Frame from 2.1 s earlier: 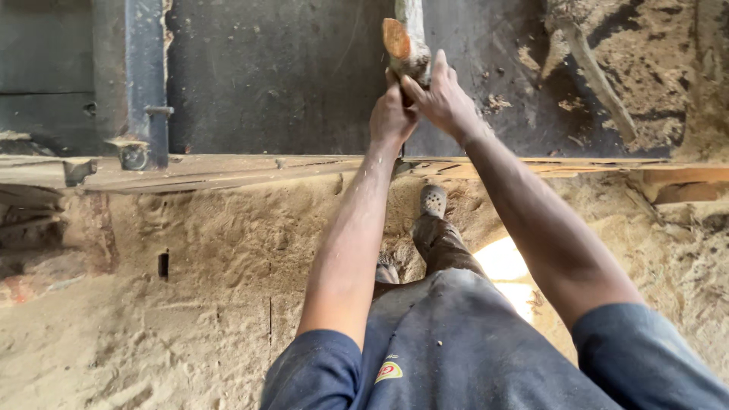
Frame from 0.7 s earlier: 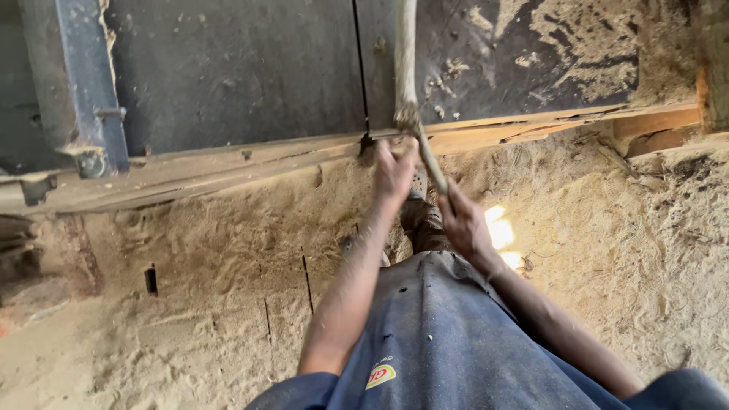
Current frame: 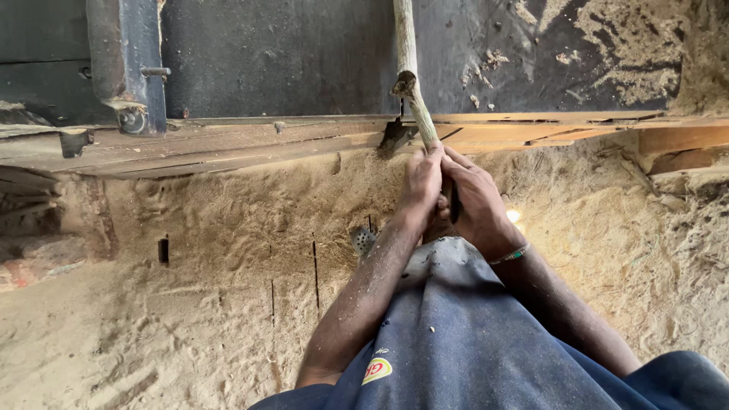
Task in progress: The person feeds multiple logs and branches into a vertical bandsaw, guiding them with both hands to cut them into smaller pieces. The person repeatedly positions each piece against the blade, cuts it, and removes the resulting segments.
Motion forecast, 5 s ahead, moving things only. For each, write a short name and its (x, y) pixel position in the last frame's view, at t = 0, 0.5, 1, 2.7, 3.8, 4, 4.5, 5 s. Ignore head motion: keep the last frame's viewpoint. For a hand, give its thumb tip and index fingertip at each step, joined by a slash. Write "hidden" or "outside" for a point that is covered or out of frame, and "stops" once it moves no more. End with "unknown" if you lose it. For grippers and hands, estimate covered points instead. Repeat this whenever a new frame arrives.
thin bent branch: (408, 82) (395, 48) (398, 1) hidden hidden hidden hidden hidden
thick knotty log: hidden hidden hidden hidden (358, 125) (356, 103) (348, 93) (353, 59)
left hand: (431, 142)/(440, 159) (405, 117)/(410, 109) (388, 13)/(401, 35) (420, 195)/(403, 186) (334, 230)/(339, 214) (340, 195)/(339, 176) (334, 204)/(327, 183) (344, 149)/(340, 142)
right hand: (449, 158)/(432, 144) (412, 115)/(402, 115) (399, 17)/(391, 21) outside (323, 178)/(357, 160) (314, 154)/(384, 121) (311, 165)/(375, 127) (320, 121)/(359, 92)

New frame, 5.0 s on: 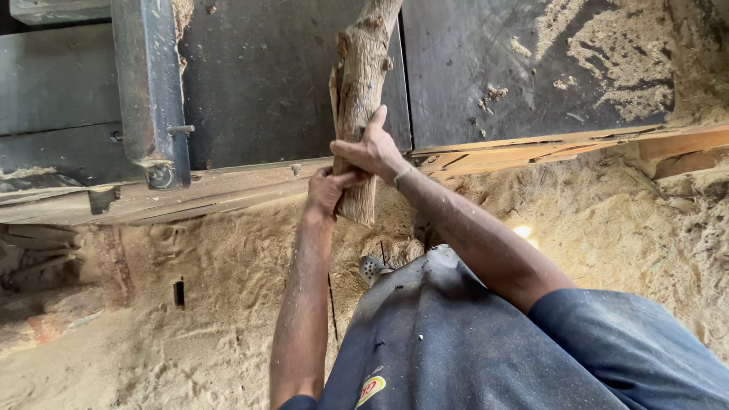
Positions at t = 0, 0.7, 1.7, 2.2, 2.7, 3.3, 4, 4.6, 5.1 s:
thick knotty log: (362, 91) (380, 90) (405, 78) (403, 56) (406, 69) (407, 59) (409, 21) (445, 46) (479, 71)
left hand: (358, 174)/(354, 167) (416, 161)/(380, 155) (431, 140)/(401, 137) (426, 87)/(391, 95) (421, 122)/(409, 111) (425, 100)/(404, 88) (407, 46)/(386, 62) (399, 107)/(393, 89) (394, 122)/(395, 106)
right hand: (334, 149)/(367, 121) (399, 167)/(415, 147) (442, 137)/(441, 125) (441, 88)/(431, 86) (422, 85)/(420, 103) (430, 62)/(427, 78) (443, 1)/(447, 8) (457, 51)/(488, 4) (494, 54)/(518, 42)

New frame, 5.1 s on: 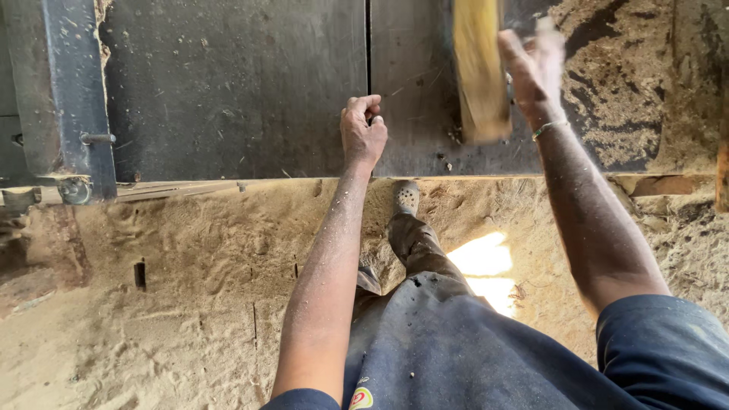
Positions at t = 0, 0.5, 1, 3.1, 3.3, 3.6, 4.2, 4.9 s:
thick knotty log: (480, 66) (457, 86) (389, 154) hidden hidden hidden hidden hidden
smooth pale log: hidden hidden hidden hidden hidden (537, 22) (467, 196) (351, 203)
left hand: (377, 121)/(379, 103) (411, 202)/(434, 197) (373, 245)/(389, 239) (325, 108)/(325, 113) (329, 104)/(326, 109) (412, 125)/(397, 128) (412, 212)/(409, 206) (366, 236)/(378, 224)
right hand: (498, 49)/(528, 36) (431, 157)/(465, 120) (387, 299)/(415, 237) unknown

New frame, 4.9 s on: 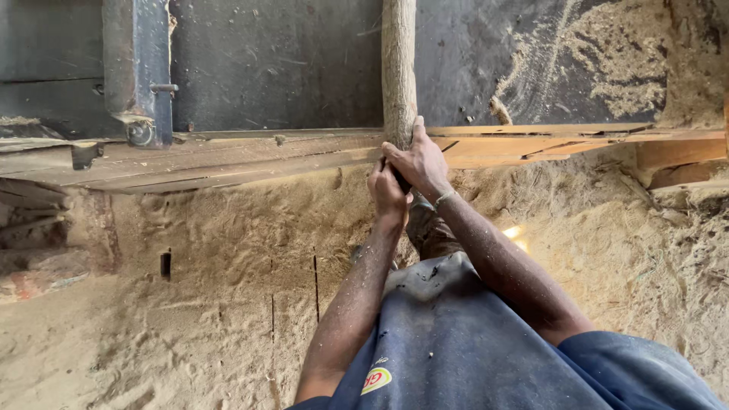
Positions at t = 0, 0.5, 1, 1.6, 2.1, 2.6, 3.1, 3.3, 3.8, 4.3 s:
smooth pale log: (399, 74) (403, 48) (427, 6) outside outside hidden hidden hidden hidden hidden
crooked branch with side stub: hidden hidden hidden hidden (717, 49) (721, 45) (517, 113) (562, 139) (524, 178) (371, 247)
small wood scrap: (500, 110) (500, 110) (500, 110) (500, 110) (515, 122) hidden hidden hidden hidden hidden
left hand: (395, 160)/(405, 154) (394, 133)/(399, 124) (387, 92)/(399, 91) (459, 162)/(461, 174) (524, 177)/(513, 133) (504, 190)/(485, 164) (549, 225)/(535, 218) (590, 208)/(579, 223) (543, 266)/(532, 258) (286, 372)/(290, 331)
right hand: (387, 144)/(426, 116) (393, 119)/(419, 103) (390, 81)/(425, 59) (681, 65)/(678, 61) (705, 79)/outside (685, 40)/outside (545, 259)/(569, 219) (574, 269)/(591, 242) (574, 185)/(573, 184) (422, 171)/(404, 165)

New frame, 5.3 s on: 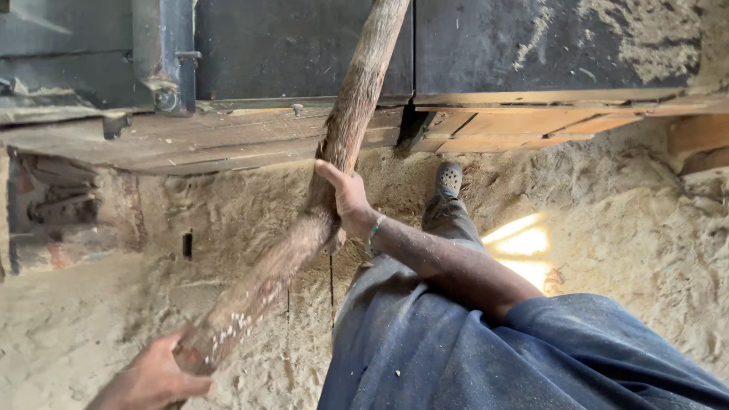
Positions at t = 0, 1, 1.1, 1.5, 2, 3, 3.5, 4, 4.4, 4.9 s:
crooked branch with side stub: (325, 199) (324, 70) (352, 68) (452, 66) (446, 27) (433, 64) (415, 27) (415, 19) (414, 10) (412, 1)
left hand: (211, 386)/(207, 338) (283, 202)/(279, 172) (335, 197)/(331, 173) (461, 192)/(454, 175) (463, 106)/(460, 108) (455, 146)/(449, 139) (439, 76)/(413, 84) (441, 66)/(410, 73) (441, 44)/(401, 47) (437, 29)/(402, 35)
right hand: (322, 167)/(326, 170) outside (381, 30)/outside (441, 193)/(468, 157) (468, 103)/(468, 91) (452, 144)/(453, 139) (436, 111)/(437, 88) (411, 106)/(442, 83) (409, 85)/(439, 63) (403, 66)/(431, 43)

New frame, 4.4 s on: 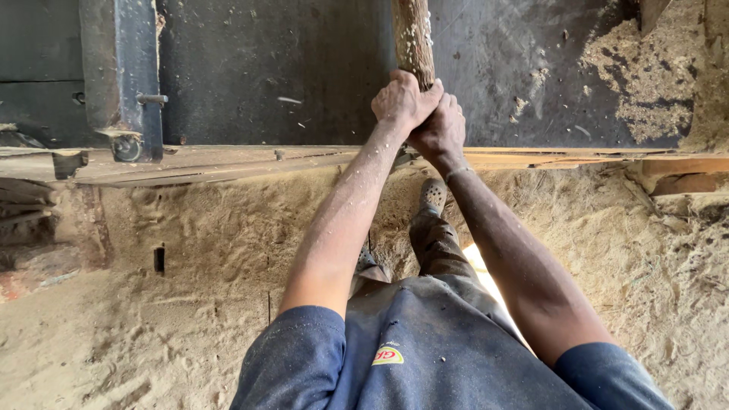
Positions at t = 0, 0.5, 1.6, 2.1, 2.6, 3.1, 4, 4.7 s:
crooked branch with side stub: (412, 41) (410, 29) (410, 22) (406, 14) hidden hidden hidden hidden
brown log with slanted end: (654, 14) (654, 14) (654, 14) (654, 14) (629, 19) (506, 71) (413, 77) (411, 32)
left hand: (438, 82)/(394, 75) (435, 62)/(396, 61) (421, 37)/(407, 60) (403, 24)/(380, 57) (421, 100)/(404, 82) (444, 162)/(427, 144) (404, 169)/(401, 146) (406, 90)/(396, 82)
right hand: (401, 122)/(434, 100) (396, 100)/(428, 78) (408, 48)/(431, 42) (395, 37)/outside (615, 14)/outside (470, 153)/(495, 132) (397, 170)/(425, 122) (398, 90)/(440, 45)

